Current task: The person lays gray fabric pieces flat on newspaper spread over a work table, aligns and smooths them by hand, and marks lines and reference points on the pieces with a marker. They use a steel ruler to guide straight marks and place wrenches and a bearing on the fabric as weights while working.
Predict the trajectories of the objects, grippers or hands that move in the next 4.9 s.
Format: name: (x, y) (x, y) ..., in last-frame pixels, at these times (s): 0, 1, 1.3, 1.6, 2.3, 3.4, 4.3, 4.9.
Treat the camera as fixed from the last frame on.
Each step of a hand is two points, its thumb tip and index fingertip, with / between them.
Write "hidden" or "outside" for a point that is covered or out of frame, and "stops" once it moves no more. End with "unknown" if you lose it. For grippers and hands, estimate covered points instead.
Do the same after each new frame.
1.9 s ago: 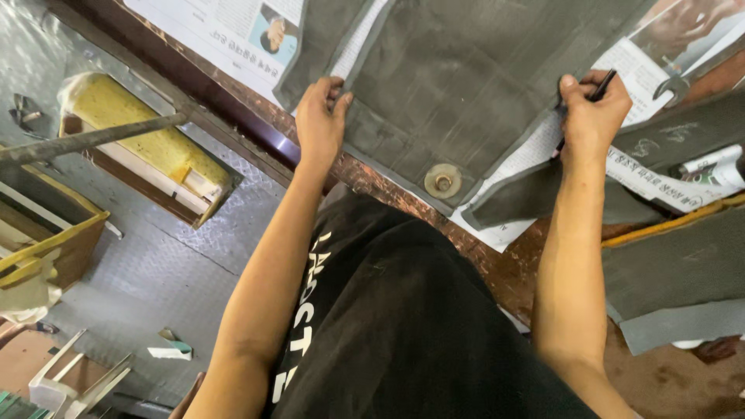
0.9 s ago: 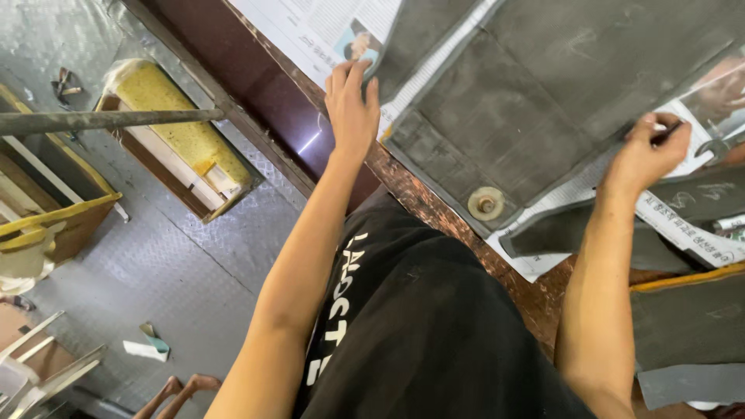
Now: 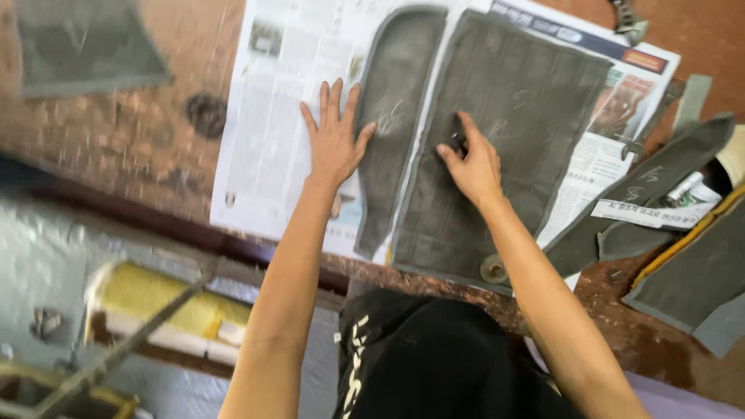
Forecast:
black marker pen: (459, 144) (471, 170) (470, 101) (479, 92) (480, 94) (476, 90) (478, 92) hidden
curved gray fabric side piece with one scribble: (393, 122) (393, 129) (394, 131) (394, 134) (395, 131) (393, 131) (393, 135) (390, 147)
left hand: (372, 127)/(355, 89) (455, 84)/(453, 37) (449, 85)/(447, 41) (445, 78)/(448, 40) (445, 69)/(450, 34) (446, 75)/(455, 41) (443, 82)/(454, 47) (443, 84)/(453, 50)
right hand: (440, 151)/(463, 112) (428, 159)/(457, 116) (451, 101)/(482, 58) (445, 92)/(473, 35) (444, 92)/(466, 38) (444, 91)/(472, 31) (443, 91)/(467, 30) (514, 43)/(532, 13)

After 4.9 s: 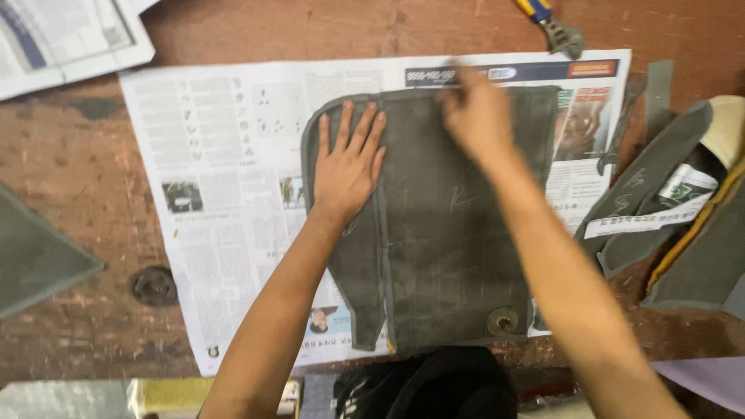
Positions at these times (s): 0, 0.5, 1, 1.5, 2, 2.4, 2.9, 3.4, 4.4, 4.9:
black marker pen: hidden hidden (491, 125) (439, 180) (403, 286) (402, 279) (449, 275) (505, 316) (427, 319) (418, 338)
curved gray fabric side piece with one scribble: (349, 221) (349, 221) (349, 221) (349, 221) (349, 221) (349, 220) (348, 238) (361, 262) stops
round brass-colored disc weight: (503, 321) (503, 321) (503, 321) (503, 321) (503, 321) (503, 321) (500, 320) (498, 319) (386, 317) (386, 317)
adjustable wrench with blue and yellow handle: (547, 21) (541, 9) (420, 107) hidden hidden hidden hidden hidden hidden hidden
left hand: (383, 151)/(381, 114) (388, 149)/(385, 111) (388, 149)/(389, 115) (384, 150)/(384, 131) unknown
right hand: (443, 90)/(452, 55) (543, 14)/outside (436, 118)/(429, 94) (430, 189)/(427, 166) (379, 292)/(376, 257) (379, 287)/(374, 253) (433, 284)/(436, 255) (493, 316)/(498, 304) (419, 328)/(411, 300) (415, 340)/(400, 321)

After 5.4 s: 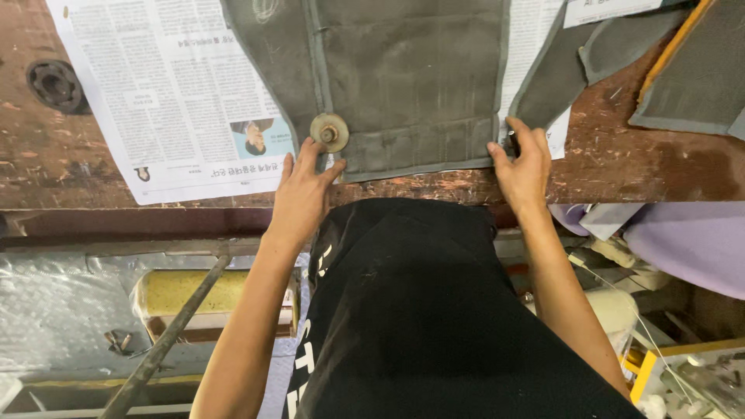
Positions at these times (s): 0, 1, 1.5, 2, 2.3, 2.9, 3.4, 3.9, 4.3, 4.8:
black marker pen: (512, 142) (485, 142) (527, 110) (547, 123) (587, 73) (601, 55) (613, 40) (552, 51) (565, 50) (565, 53)
curved gray fabric side piece with three scribbles: (561, 58) (562, 63) (565, 64) (604, 32) outside outside outside outside outside outside
strip of newspaper: (611, 8) (611, 8) (611, 8) (611, 8) (611, 8) outside outside stops
small gray fabric scrap: (623, 44) (623, 44) (623, 44) (623, 44) (626, 40) (725, 14) (737, 12) stops
gray fabric panel with yellow edge: (698, 72) (698, 72) (698, 72) (698, 72) (698, 72) outside outside stops
left hand: (325, 186)/(341, 163) (446, 151)/(476, 138) (447, 162)/(472, 137) (457, 157)/(471, 132) (463, 85)/(470, 42) (460, 69)/(455, 15) outside outside outside outside
right hand: (487, 146)/(503, 119) (473, 153)/(487, 139) (501, 121)/(550, 92) (523, 127)/(557, 94) (560, 69)/(623, 42) (688, 20)/outside (577, 44)/(617, 26) (534, 46)/(544, 31) (543, 46)/outside (542, 53)/(568, 7)

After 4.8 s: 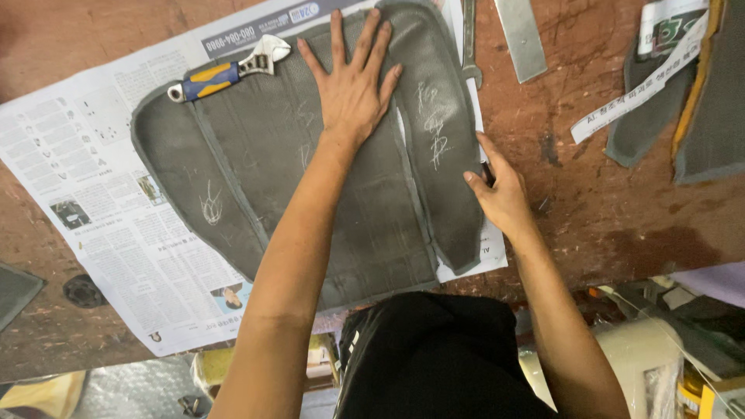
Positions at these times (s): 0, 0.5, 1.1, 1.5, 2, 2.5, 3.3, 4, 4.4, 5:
black marker pen: (488, 173) (478, 184) (468, 133) (490, 79) (485, 26) (395, 11) (440, 54) (471, 115) (482, 227) (480, 250)
curved gray fabric side piece with three scribbles: (440, 134) (439, 139) (440, 136) (439, 135) (439, 135) (439, 135) (439, 135) (439, 135) (441, 156) (441, 172)
dark open-ended wrench: (469, 37) (469, 37) (469, 37) (469, 37) (474, 10) (359, 20) (354, 39) (354, 39) hidden hidden
left hand: (400, 68)/(386, 23) (397, 73)/(381, 29) (398, 74)/(392, 26) (397, 75)/(387, 27) (402, 75)/(390, 28) (405, 79)/(391, 40) (409, 92)/(401, 45) (419, 166)/(404, 128) (417, 162)/(402, 125) (443, 251)/(439, 212)
right hand: (467, 175)/(481, 133) (459, 186)/(469, 145) (442, 143)/(462, 91) (469, 75)/(488, 48) (478, 37)/(496, 18) (394, 25)/(379, 7) (422, 69)/(424, 20) (449, 120)/(459, 74) (460, 242)/(471, 197) (456, 266)/(468, 221)

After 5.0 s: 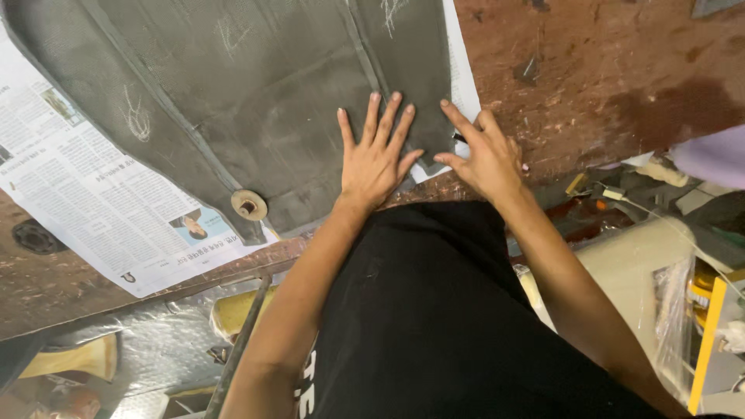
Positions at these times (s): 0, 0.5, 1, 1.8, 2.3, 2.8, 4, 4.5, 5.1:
black marker pen: (462, 139) (463, 133) (481, 141) (436, 162) (435, 162) (460, 156) hidden hidden (398, 108)
curved gray fabric side piece with three scribbles: (405, 41) (410, 45) (403, 21) (421, 76) (421, 76) outside stops
left hand: (421, 148)/(410, 98) (427, 161)/(411, 95) (430, 157)/(411, 89) (426, 153)/(414, 95) (411, 156)/(417, 103) (410, 152)/(424, 113) (415, 150)/(409, 111) (411, 146)/(385, 145) (404, 158)/(390, 153)
right hand: (437, 163)/(445, 104) (439, 165)/(447, 99) (458, 146)/(467, 107) (411, 174)/(434, 144) (411, 171)/(433, 167) (442, 156)/(457, 131) unknown

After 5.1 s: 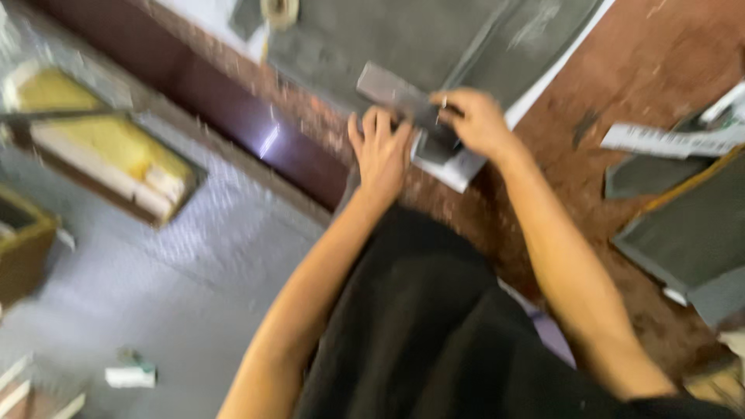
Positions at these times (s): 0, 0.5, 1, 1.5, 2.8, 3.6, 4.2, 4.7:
black marker pen: (445, 109) (442, 112) (488, 123) (517, 125) (340, 6) outside outside outside
left hand: (412, 139)/(409, 125) (403, 143)/(405, 131) (401, 160)/(419, 139) (397, 167)/(417, 144) outside outside outside outside
right hand: (438, 114)/(433, 96) (433, 124)/(429, 101) (477, 124)/(486, 99) (499, 115)/(510, 95) (327, 0)/outside outside outside outside

